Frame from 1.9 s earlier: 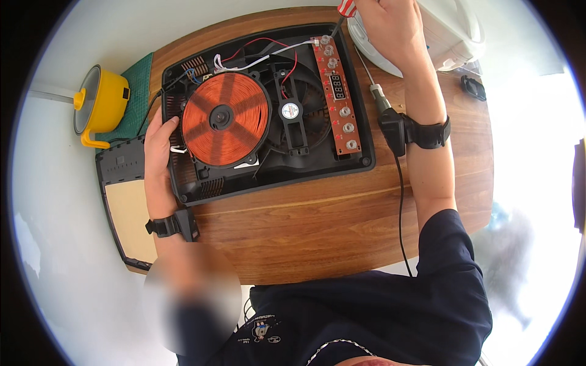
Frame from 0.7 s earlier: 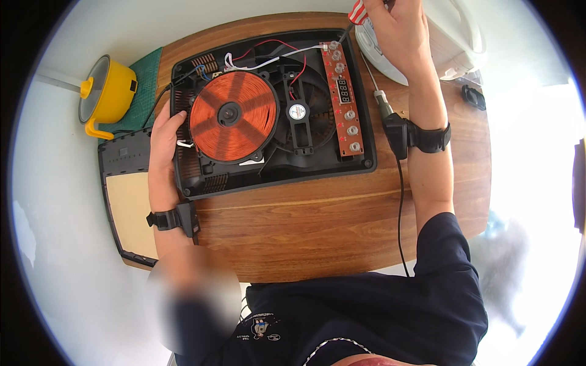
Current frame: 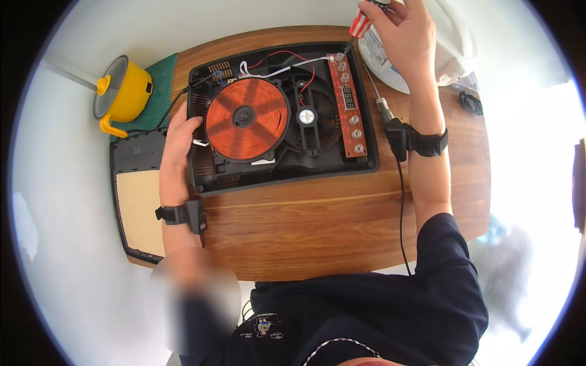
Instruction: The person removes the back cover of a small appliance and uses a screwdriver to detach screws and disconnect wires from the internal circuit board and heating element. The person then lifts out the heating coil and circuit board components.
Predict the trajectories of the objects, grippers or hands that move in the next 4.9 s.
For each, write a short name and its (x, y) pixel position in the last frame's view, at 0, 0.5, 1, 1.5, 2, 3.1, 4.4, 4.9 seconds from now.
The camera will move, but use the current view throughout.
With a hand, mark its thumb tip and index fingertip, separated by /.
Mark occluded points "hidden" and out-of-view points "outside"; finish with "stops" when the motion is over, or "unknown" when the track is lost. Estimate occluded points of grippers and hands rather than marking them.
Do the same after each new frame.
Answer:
flag-patterned screwdriver: (360, 26) outside outside (314, 7) outside outside outside outside
left hand: (200, 119)/(207, 97) (201, 91)/(209, 69) (187, 88)/(193, 73) (176, 98)/(171, 83) (184, 75)/(181, 62) (184, 89)/(180, 95) (191, 88)/(187, 95) (191, 89)/(186, 94)
right hand: (365, 0)/outside outside outside outside outside outside outside outside

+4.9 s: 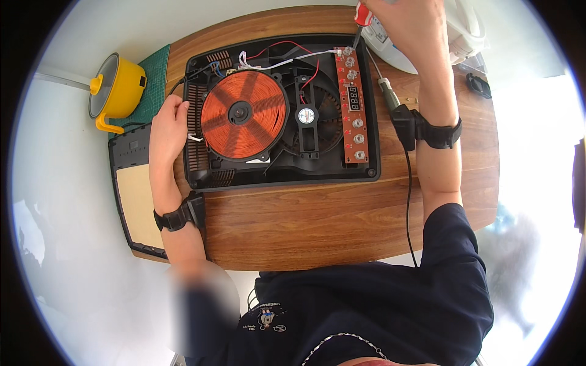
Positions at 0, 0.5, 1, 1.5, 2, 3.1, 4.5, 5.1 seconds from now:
flag-patterned screwdriver: (363, 16) (364, 18) (367, 18) hidden hidden hidden hidden (405, 171)
left hand: (185, 102)/(180, 107) (185, 102)/(180, 108) (185, 102)/(181, 107) (170, 123)/(168, 127) (155, 149)/(155, 150) (148, 160)/(148, 160) (153, 155)/(154, 156) (155, 151)/(156, 153)
right hand: outside outside outside (322, 25)/(323, 19) (319, 82)/(321, 78) (297, 94)/(299, 90) (301, 93)/(301, 86) (365, 124)/(367, 117)

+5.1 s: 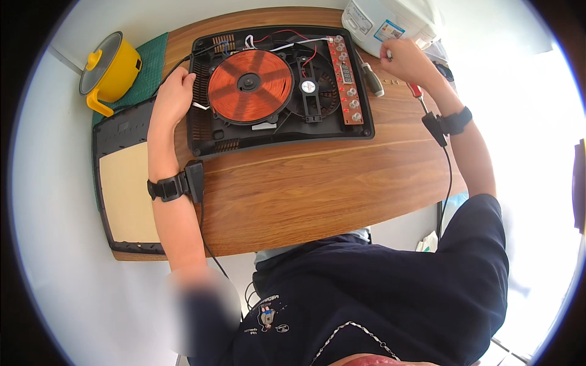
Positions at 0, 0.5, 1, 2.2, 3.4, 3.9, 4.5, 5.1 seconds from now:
flag-patterned screwdriver: (416, 90) (422, 111) (421, 111) (361, 54) (281, 27) (279, 27) (278, 27) (286, 16)
left hand: (192, 74)/(186, 81) (203, 67)/(197, 75) (203, 68)/(197, 77) (238, 34)/(239, 27) (217, 33)/(232, 24) (211, 40)/(222, 26) (214, 37)/(224, 26) (214, 42)/(224, 30)
right hand: (386, 58)/(385, 56) (402, 83)/(402, 84) (400, 81)/(400, 84) (302, 37)/(301, 32) (245, 20)/(246, 18) (245, 17)/(244, 19) (248, 17)/(245, 19) (247, 10)/(247, 13)

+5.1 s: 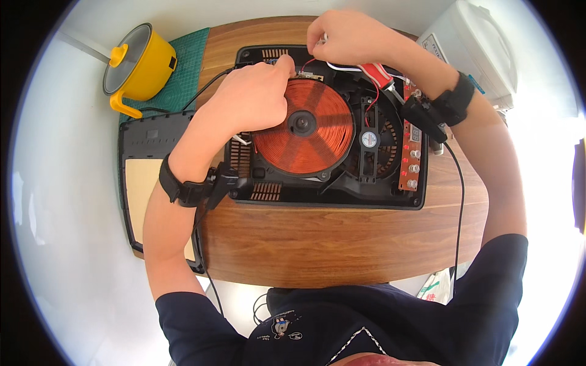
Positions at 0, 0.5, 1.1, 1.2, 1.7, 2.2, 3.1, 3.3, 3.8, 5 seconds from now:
flag-patterned screwdriver: (376, 74) (353, 89) (411, 93) (438, 119) (477, 220) (494, 215) (470, 258) (466, 261) (455, 267) (541, 183)
red display circuit board with white cable: (413, 138) (413, 138) (413, 138) (413, 138) (413, 138) (413, 138) (424, 152) (424, 153) (433, 157) (510, 116)
red fan wire with white connector: (376, 91) (366, 101) (382, 80) (400, 86) (401, 105) (401, 119) (371, 100) (371, 103) (360, 126) (370, 54)
left hand: (267, 95)/(282, 72) (263, 103)/(278, 77) (276, 102)/(289, 79) (291, 105)/(299, 83) (402, 183)/(416, 149) (431, 178)/(440, 165) (405, 134)/(424, 133) (415, 153)/(419, 151) (382, 225)/(369, 215) outside
right hand: (319, 49)/(319, 50) (305, 67)/(305, 64) (349, 46)/(352, 44) (385, 58)/(385, 54) (448, 183)/(445, 162) (483, 171)/(483, 146) (447, 225)/(467, 203) (446, 224)/(466, 205) (453, 232)/(469, 212) (549, 110)/(549, 67)

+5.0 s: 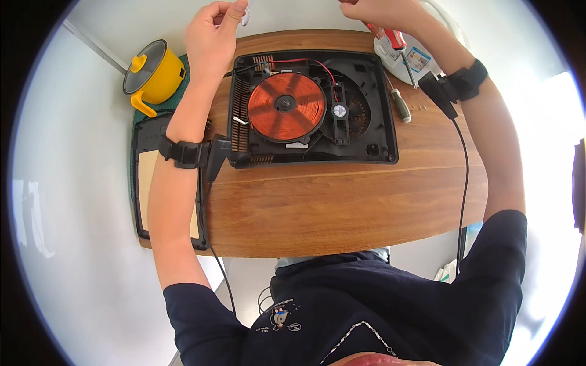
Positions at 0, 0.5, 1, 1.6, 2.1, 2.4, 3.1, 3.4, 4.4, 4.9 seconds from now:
flag-patterned screwdriver: (395, 39) (342, 20) (334, 29) (374, 20) (429, 58) (436, 78) (391, 92) (373, 64) (338, 59) (349, 62)
red display circuit board with white cable: (374, 29) (300, 22) (297, 31) (318, 30) (339, 31) (313, 39) stops
left hand: (239, 12)/(232, 8) (252, 6)/(248, 17) (275, 12)/(267, 23) (297, 6)/(295, 16) (349, 21)/(337, 26) (346, 24)/(336, 17) (323, 113)/(325, 79) (316, 121)/(318, 81) (312, 120)/(309, 83) (312, 123)/(313, 85)
right hand: (351, 4)/outside (310, 20)/(304, 11) (309, 30)/(302, 22) outside (432, 18)/(425, 12) (446, 39)/(440, 33) (412, 55)/(407, 48) (393, 30)/(387, 23) (330, 27)/(331, 19) (356, 47)/(360, 29)

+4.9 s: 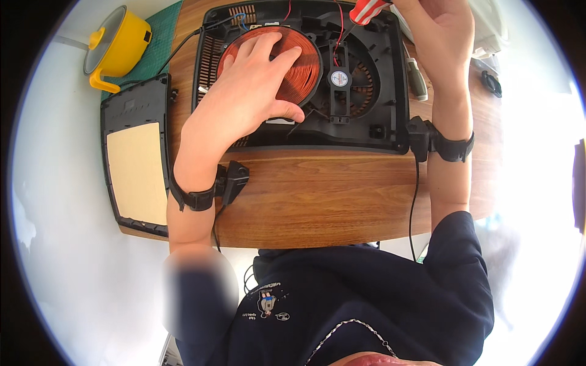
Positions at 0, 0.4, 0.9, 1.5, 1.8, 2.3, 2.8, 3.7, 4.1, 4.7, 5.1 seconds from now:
flag-patterned screwdriver: (365, 10) (404, 0) outside (425, 2) (425, 5) (429, 3) (429, 2) (420, 6) (429, 7) (425, 9) (425, 1)
left hand: (290, 111)/(293, 48) (309, 100)/(323, 36) unknown

